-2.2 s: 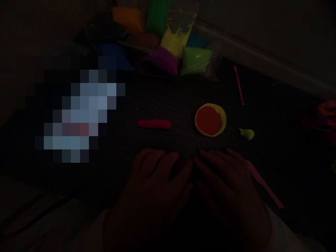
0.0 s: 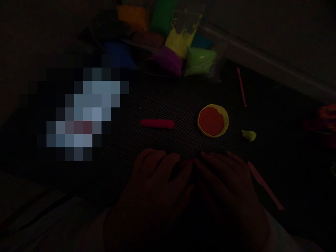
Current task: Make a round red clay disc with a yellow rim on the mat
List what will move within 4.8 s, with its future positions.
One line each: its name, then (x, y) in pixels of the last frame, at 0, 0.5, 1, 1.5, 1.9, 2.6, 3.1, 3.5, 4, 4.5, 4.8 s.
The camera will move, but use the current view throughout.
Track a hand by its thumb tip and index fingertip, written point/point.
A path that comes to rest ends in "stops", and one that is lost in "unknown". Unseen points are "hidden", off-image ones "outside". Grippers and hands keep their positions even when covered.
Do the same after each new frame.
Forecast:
small pink-red clay ball: (190, 161) (189, 162) (191, 162) (187, 164) (185, 164) (186, 164) (183, 165) (183, 166) (183, 166) (183, 167) (180, 168)
left hand: (187, 183)/(190, 165) (187, 183)/(188, 167) (186, 183)/(188, 167) (182, 184)/(184, 168) (181, 185)/(183, 171) (181, 185)/(184, 168) (172, 180)/(176, 171) (170, 179)/(176, 169) (170, 179)/(175, 169) (170, 180)/(174, 172) (170, 179)/(174, 174)
right hand: (203, 181)/(195, 165) (200, 182)/(193, 164) (202, 182)/(194, 166) (199, 183)/(190, 166) (199, 184)/(187, 169) (199, 183)/(190, 168) (195, 185)/(184, 168) (193, 186)/(180, 174) (194, 184)/(188, 168) (188, 187)/(181, 169) (186, 188)/(177, 170)

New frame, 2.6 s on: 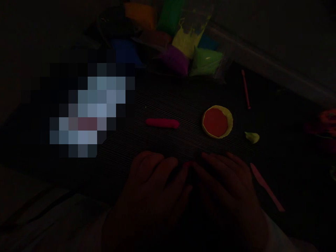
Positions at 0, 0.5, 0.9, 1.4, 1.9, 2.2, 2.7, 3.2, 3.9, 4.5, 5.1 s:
small pink-red clay ball: (190, 164) (186, 165) (187, 166) (187, 166) (187, 166) (183, 168) (187, 164) hidden hidden (188, 161) (188, 163)
left hand: (185, 185)/(188, 168) (176, 179)/(180, 170) (175, 178)/(180, 169) (175, 178)/(180, 169) (174, 179)/(179, 171) (175, 178)/(178, 174) (174, 180)/(178, 175) (173, 180)/(179, 175) stops
right hand: (202, 183)/(193, 168) (198, 185)/(188, 168) (196, 186)/(183, 173) (198, 184)/(191, 168) (192, 186)/(185, 169) (190, 188)/(181, 170) (193, 185)/(187, 167) (191, 185)/(183, 168) (188, 187)/(180, 168) (199, 182)/(196, 162) (191, 166)/(194, 161)

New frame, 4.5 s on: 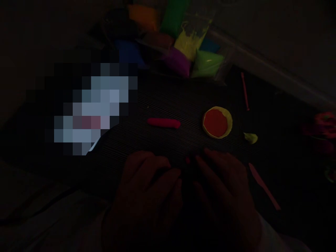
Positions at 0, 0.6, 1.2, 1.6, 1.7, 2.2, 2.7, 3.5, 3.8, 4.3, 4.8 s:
small pink-red clay ball: (188, 160) (188, 162) (202, 168) (202, 166) (202, 166) (204, 164) (207, 164) (208, 163) (208, 163) (227, 163) (224, 193)
left hand: (174, 178)/(179, 174) (173, 177)/(180, 174) (173, 176)/(180, 171) (172, 176)/(181, 171) (172, 176)/(181, 170) (173, 175)/(182, 170) (172, 176)/(181, 170) (172, 176)/(181, 170) (173, 177)/(181, 171) (172, 177)/(181, 170) (216, 198)/(223, 190)
right hand: (199, 181)/(196, 161) (192, 165)/(194, 160) (205, 177)/(207, 164) (205, 171)/(205, 165) (205, 172)/(207, 165) (211, 180)/(206, 167) (213, 180)/(207, 166) (211, 176)/(215, 165) (210, 171)/(211, 164) (241, 185)/(232, 178) (227, 198)/(224, 189)

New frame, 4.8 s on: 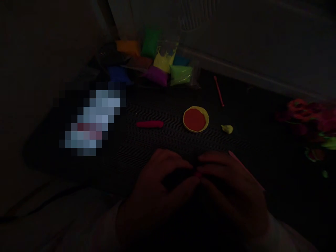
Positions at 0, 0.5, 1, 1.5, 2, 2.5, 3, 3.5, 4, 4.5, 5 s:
red clay disc with yellow rim: (196, 119) (196, 119) (196, 119) (198, 119) (201, 131) (192, 151) stops
small pink-red clay ball: (198, 174) (205, 181) (224, 176) (251, 163) (250, 158) (229, 154) (196, 138) stops
left hand: (191, 178)/(196, 171) (198, 180)/(206, 182) (192, 149)/(192, 110) (199, 133)/(208, 89) (204, 144)/(217, 103) (189, 142)/(184, 131) (186, 141)/(185, 136) (186, 147)/(188, 143) (189, 150)/(188, 148) stops
right hand: (202, 178)/(197, 170) (206, 187)/(204, 174) (218, 178)/(216, 171) (238, 162)/(236, 157) (236, 157)/(235, 152) (222, 157)/(220, 152) (197, 141)/(195, 136) (196, 144)/(193, 138) (197, 145)/(196, 139) stops

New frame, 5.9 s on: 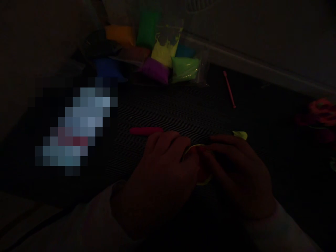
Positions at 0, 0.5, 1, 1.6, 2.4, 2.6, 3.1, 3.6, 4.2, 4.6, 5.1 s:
red clay disc with yellow rim: (202, 166) (202, 166) (200, 165) (206, 131) (199, 124) stops
pink-red clay roll: (146, 130) (146, 130) (146, 130) (146, 130) (168, 140) (197, 170) (199, 178) (198, 172) (199, 174) (195, 159) (195, 160)
small pink-red clay ball: (203, 149) (219, 146) (224, 148) (221, 151) stops
left hand: (200, 167)/(196, 159) (203, 181)/(215, 143) (201, 183)/(219, 143) (208, 147)/(225, 102) (179, 153)/(178, 142) (208, 189)/(204, 167) (205, 188)/(205, 179) (203, 181)/(200, 170) (209, 187)/(200, 174) (201, 167)/(191, 159) (199, 165)/(189, 156)
right hand: (207, 156)/(205, 149) (223, 150)/(223, 144) (224, 151)/(223, 146) (240, 149)/(235, 141) (236, 166)/(234, 155) (209, 191)/(206, 177) (211, 191)/(205, 192) (252, 177)/(248, 175) (214, 182)/(203, 179) (228, 177)/(222, 177) (207, 189)/(188, 177)

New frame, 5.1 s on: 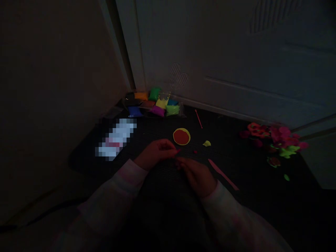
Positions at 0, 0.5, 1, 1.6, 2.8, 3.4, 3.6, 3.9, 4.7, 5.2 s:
pink-red clay roll: (177, 151) (178, 156) (176, 156) (168, 139) (163, 134) stops
left hand: (178, 153)/(175, 151) (183, 162)/(179, 157) (182, 161)/(178, 155) (170, 138)/(166, 137) (165, 135)/(167, 133) stops
right hand: (183, 165)/(174, 161) (184, 161)/(178, 152) (182, 162)/(177, 160) (167, 172)/(167, 171) (187, 197)/(185, 173) (190, 175)/(183, 167) (184, 181)/(179, 168) (182, 191)/(179, 172) stops

